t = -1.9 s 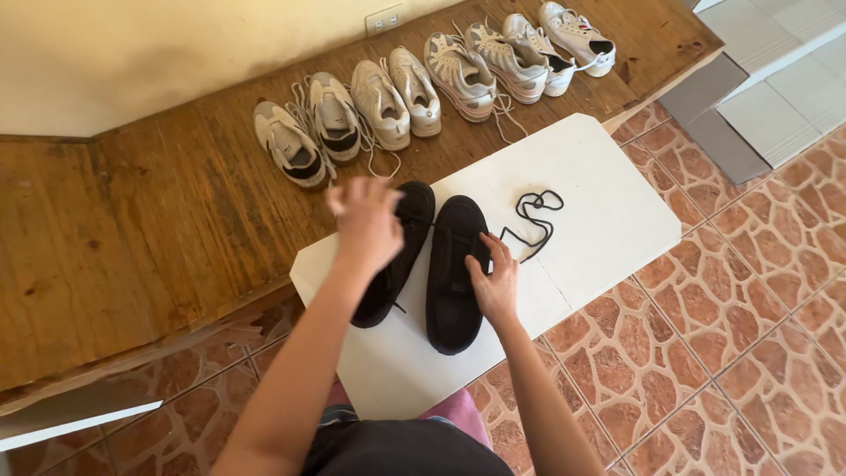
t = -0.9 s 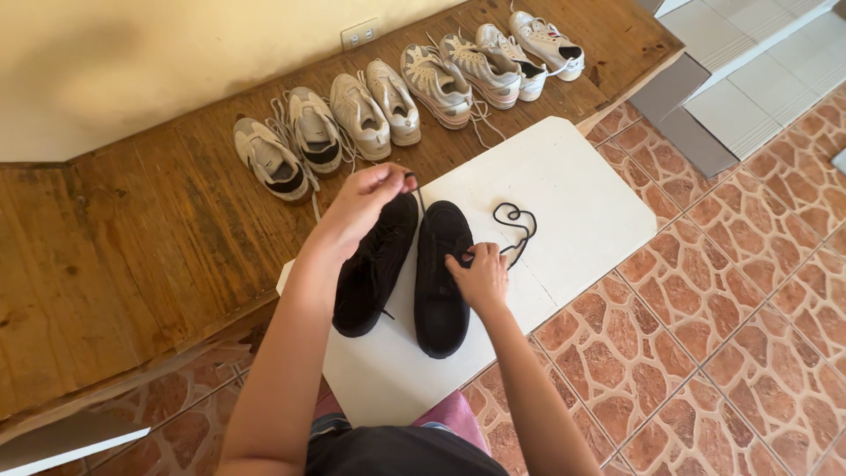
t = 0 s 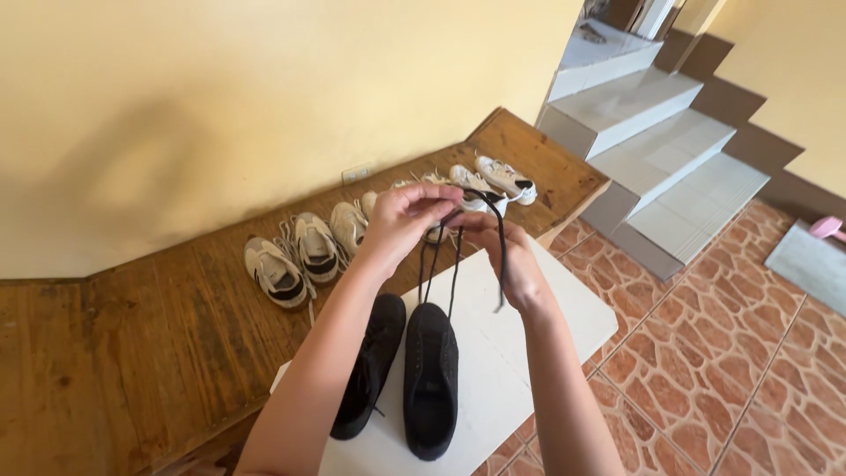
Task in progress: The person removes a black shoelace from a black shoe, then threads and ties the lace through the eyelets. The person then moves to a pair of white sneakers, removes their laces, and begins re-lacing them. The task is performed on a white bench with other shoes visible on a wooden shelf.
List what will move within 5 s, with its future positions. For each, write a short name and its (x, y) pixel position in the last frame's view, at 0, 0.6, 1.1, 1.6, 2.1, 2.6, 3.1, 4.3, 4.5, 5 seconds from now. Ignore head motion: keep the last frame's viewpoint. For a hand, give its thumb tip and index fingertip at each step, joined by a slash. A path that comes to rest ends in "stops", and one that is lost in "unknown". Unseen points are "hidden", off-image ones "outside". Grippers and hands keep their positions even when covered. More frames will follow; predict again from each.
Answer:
black shoelace: (460, 238) (463, 173) (470, 154) (479, 129) (481, 145) (477, 160) (452, 216) (438, 263) (442, 194) (475, 148)
left hand: (452, 204)/(458, 194) (468, 120)/(487, 106) (481, 43)/(492, 25) outside (518, 2)/outside (510, 39)/(506, 32) (452, 150)/(452, 149) (489, 145)/(488, 144) (487, 59)/(482, 60) outside
right hand: (477, 234)/(455, 225) (485, 142)/(487, 129) (513, 63)/(513, 41) outside outside (530, 16)/(525, 11) (479, 222)/(476, 190) (442, 321)/(424, 275) (429, 310)/(435, 262) (416, 316)/(419, 303)

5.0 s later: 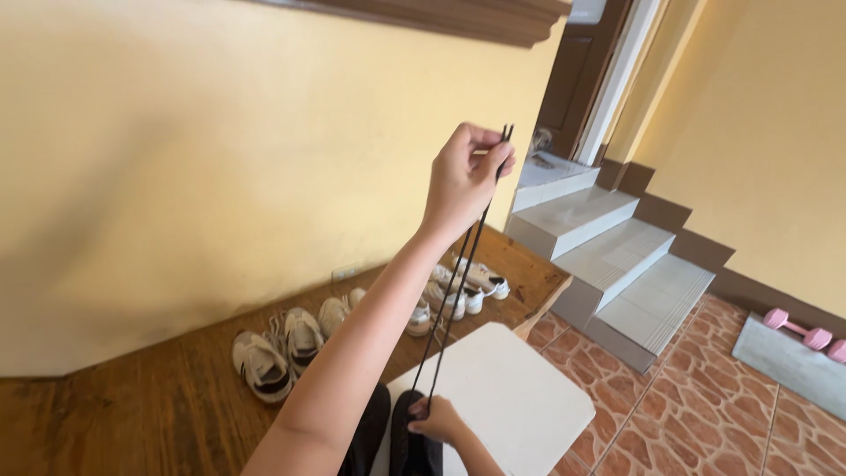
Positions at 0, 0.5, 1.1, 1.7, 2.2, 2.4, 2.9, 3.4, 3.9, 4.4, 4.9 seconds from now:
black shoelace: (461, 271) (469, 254) (469, 269) (452, 337) (451, 432) (446, 435) (451, 423) (464, 420) (464, 421) (470, 426) (473, 427)
left hand: (507, 146)/(500, 145) (495, 148)/(495, 135) (503, 153)/(502, 143) (458, 251)/(460, 246) (332, 399)/(335, 400) (274, 379)/(273, 380) (414, 455)/(411, 451) (422, 467)/(421, 466) (432, 467)/(430, 468) outside/(424, 460) outside
right hand: (411, 427)/(414, 412) (448, 291)/(448, 291) (493, 171)/(494, 167) (488, 273)/(486, 268) (507, 414)/(508, 417) (488, 432)/(483, 425) (466, 433)/(468, 424) (449, 473)/(445, 458) (451, 472)/(444, 461) (486, 458)/(483, 463) outside/(493, 475)

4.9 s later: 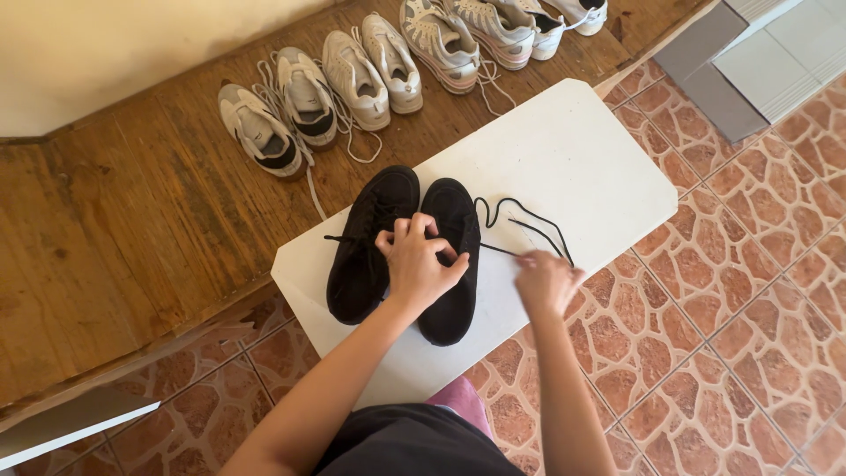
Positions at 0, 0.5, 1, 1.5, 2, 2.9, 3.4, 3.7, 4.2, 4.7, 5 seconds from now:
black shoelace: (506, 212) (509, 211) (520, 217) (540, 231) (545, 265) (506, 238) (536, 260) (531, 257) (520, 254) (490, 249) (492, 253)
left hand: (465, 260)/(449, 267) (463, 260)/(449, 265) (464, 260)/(448, 261) (463, 196)/(464, 197) (481, 171)/(476, 205) (450, 214)/(451, 209) (437, 240)/(430, 231) (424, 236)/(427, 228) (424, 225)/(424, 227) (353, 248)/(342, 227) (433, 231)/(427, 231)
right hand: (522, 266)/(518, 257) (529, 260)/(524, 253) (489, 255)/(486, 255) (502, 184)/(481, 187) (461, 235)/(435, 211) (521, 142)/(511, 134) (451, 235)/(452, 233) (446, 233)/(449, 233) (440, 231)/(443, 231) (483, 227)/(478, 215) (498, 231)/(486, 218)

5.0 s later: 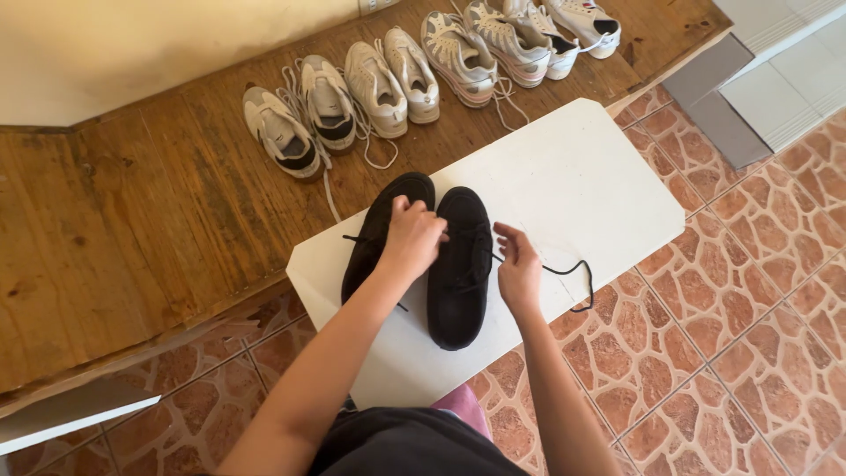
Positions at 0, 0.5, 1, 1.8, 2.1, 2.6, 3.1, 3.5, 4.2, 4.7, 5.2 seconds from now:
black shoelace: (500, 259) (482, 249) (484, 249) (483, 251) (486, 252) (485, 259) (472, 243) (474, 248) (482, 183) (482, 205) (477, 198)
left hand: (443, 236)/(437, 235) (422, 230)/(424, 222) (389, 226)/(396, 198) (431, 236)/(436, 237) (424, 236)/(430, 238) (441, 246)/(435, 249) (440, 245)/(445, 241) (465, 250)/(474, 263) (493, 176)/(498, 183) (457, 263)/(445, 245) (433, 250)/(439, 244)
right hand: (507, 238)/(495, 225) (478, 249)/(483, 237) (484, 248)/(485, 244) (484, 252)/(485, 249) (489, 251)/(490, 250) (485, 255)/(482, 262) (484, 238)/(468, 238) (508, 199)/(491, 200) (486, 269)/(463, 265) (496, 237)/(486, 222) (472, 212)/(475, 209)

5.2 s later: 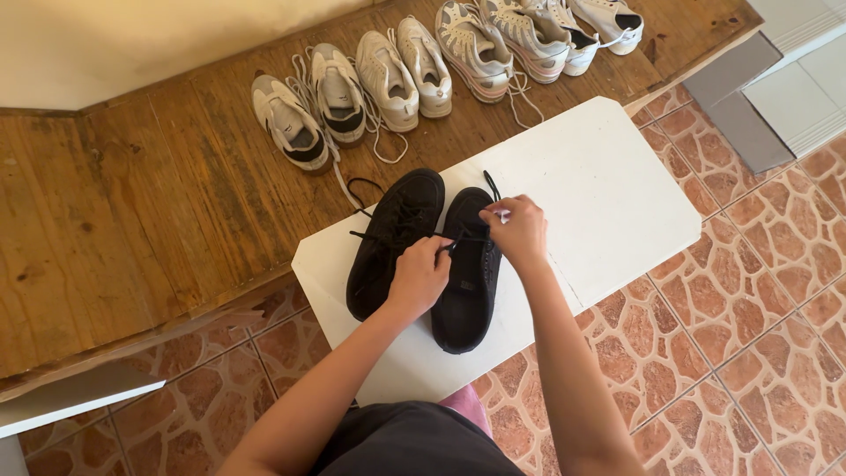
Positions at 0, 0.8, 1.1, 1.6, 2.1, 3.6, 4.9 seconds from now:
black shoelace: (490, 198) (491, 222) (492, 224) (465, 238) (408, 291) (493, 207) (498, 213)
left hand: (444, 251)/(450, 244) (439, 247)/(445, 243) (441, 240)/(445, 241) (439, 250)/(438, 255) (431, 261)/(433, 254) (507, 233)/(498, 250) (505, 167)/(519, 155)
right hand: (485, 212)/(488, 210) (461, 251)/(465, 249) (459, 249)/(462, 245) (455, 261)/(454, 245) (433, 290)/(423, 277) (528, 223)/(496, 223) (476, 225)/(465, 233)

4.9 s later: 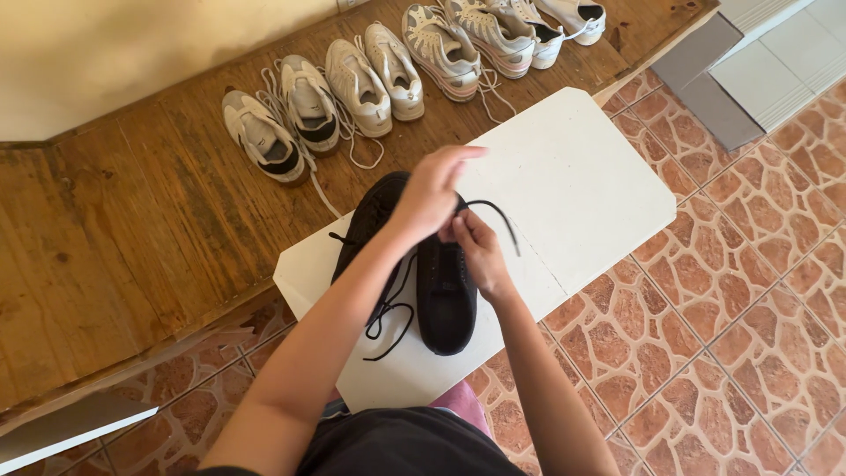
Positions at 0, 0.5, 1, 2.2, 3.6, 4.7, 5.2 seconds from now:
black shoelace: (476, 206) (459, 225) (458, 256) (470, 257) (497, 265) (493, 259) (479, 261)
left hand: (475, 160)/(488, 147) (475, 212)/(488, 205) (443, 254)/(444, 244) (457, 252)/(452, 253) (451, 269)/(439, 236) (409, 252)/(410, 251) (421, 250)/(414, 255)
right hand: (455, 220)/(445, 229) (444, 231)/(444, 232) (457, 273)/(465, 253) (481, 267)/(469, 256) (561, 251)/(560, 249) (517, 265)/(516, 263) (479, 265)/(477, 263)

